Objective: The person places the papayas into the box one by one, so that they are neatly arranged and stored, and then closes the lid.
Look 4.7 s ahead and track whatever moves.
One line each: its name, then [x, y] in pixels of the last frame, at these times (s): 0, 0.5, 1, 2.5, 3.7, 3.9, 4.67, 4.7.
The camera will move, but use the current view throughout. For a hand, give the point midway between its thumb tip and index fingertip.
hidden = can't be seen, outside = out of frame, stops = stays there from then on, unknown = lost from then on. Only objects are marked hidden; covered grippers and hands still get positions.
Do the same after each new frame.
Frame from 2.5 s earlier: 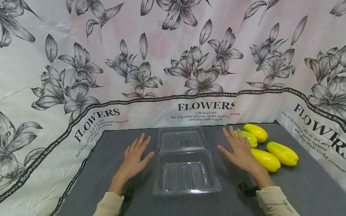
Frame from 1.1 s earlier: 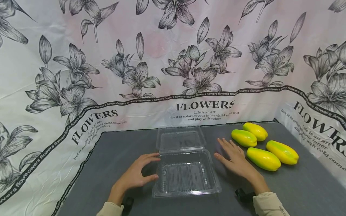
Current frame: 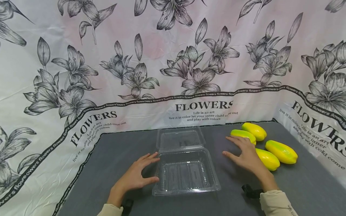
yellow-green papaya: [265, 160] [265, 160] [262, 159] [249, 158] [224, 148] [218, 146] [191, 150] [190, 150]
right hand: [227, 145] [248, 145] [257, 151] [246, 153] [224, 145] [219, 144] [193, 147] [192, 147]

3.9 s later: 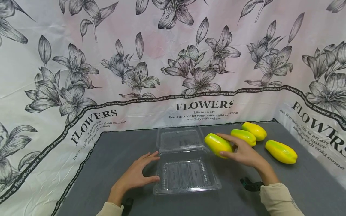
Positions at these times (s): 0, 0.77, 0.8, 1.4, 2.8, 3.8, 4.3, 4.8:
yellow-green papaya: [218, 146] [191, 149] [190, 149] [174, 157] [169, 161] stops
right hand: [219, 143] [193, 146] [192, 147] [176, 155] [173, 159] [175, 158] [186, 154] [198, 148]

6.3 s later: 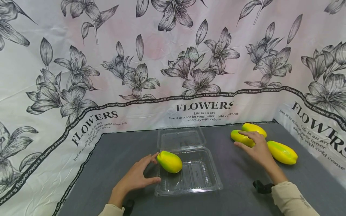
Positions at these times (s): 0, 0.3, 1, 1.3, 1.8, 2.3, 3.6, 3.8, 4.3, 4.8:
yellow-green papaya: [243, 138] [243, 138] [243, 138] [243, 138] [240, 139] [236, 141] [224, 137] [220, 138] [210, 142] [196, 152]
right hand: [239, 137] [242, 135] [243, 134] [242, 134] [241, 136] [236, 137] [225, 134] [221, 135] [211, 139] [198, 149]

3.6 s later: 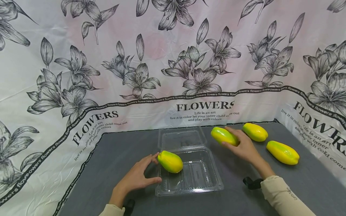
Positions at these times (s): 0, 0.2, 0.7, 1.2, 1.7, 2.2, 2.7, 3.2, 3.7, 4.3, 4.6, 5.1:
yellow-green papaya: [225, 137] [221, 138] [211, 142] [197, 152] [182, 165] [174, 174] [174, 177] stops
right hand: [226, 134] [222, 135] [212, 139] [198, 150] [183, 162] [177, 171] [176, 174] [175, 176] [176, 176] [175, 176] [177, 174] [185, 164]

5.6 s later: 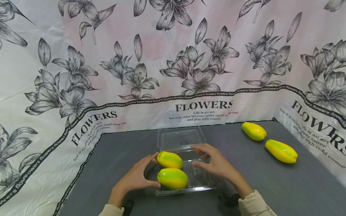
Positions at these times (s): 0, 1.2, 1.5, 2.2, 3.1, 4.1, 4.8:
yellow-green papaya: [281, 151] [281, 151] [281, 151] [281, 151] [280, 151] [276, 151] [261, 146]
right hand: [194, 155] [236, 147] [246, 145] [265, 137] [285, 142] [278, 144] [264, 142]

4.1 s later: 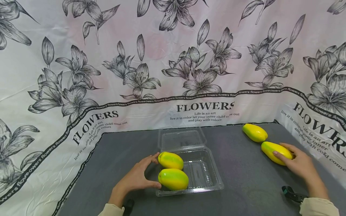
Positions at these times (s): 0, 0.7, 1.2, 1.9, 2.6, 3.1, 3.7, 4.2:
yellow-green papaya: [277, 154] [263, 149] [247, 146] [232, 147] [213, 147] [202, 153] [194, 160] [194, 162]
right hand: [279, 147] [265, 144] [250, 141] [234, 143] [216, 143] [206, 149] [198, 158] [198, 159]

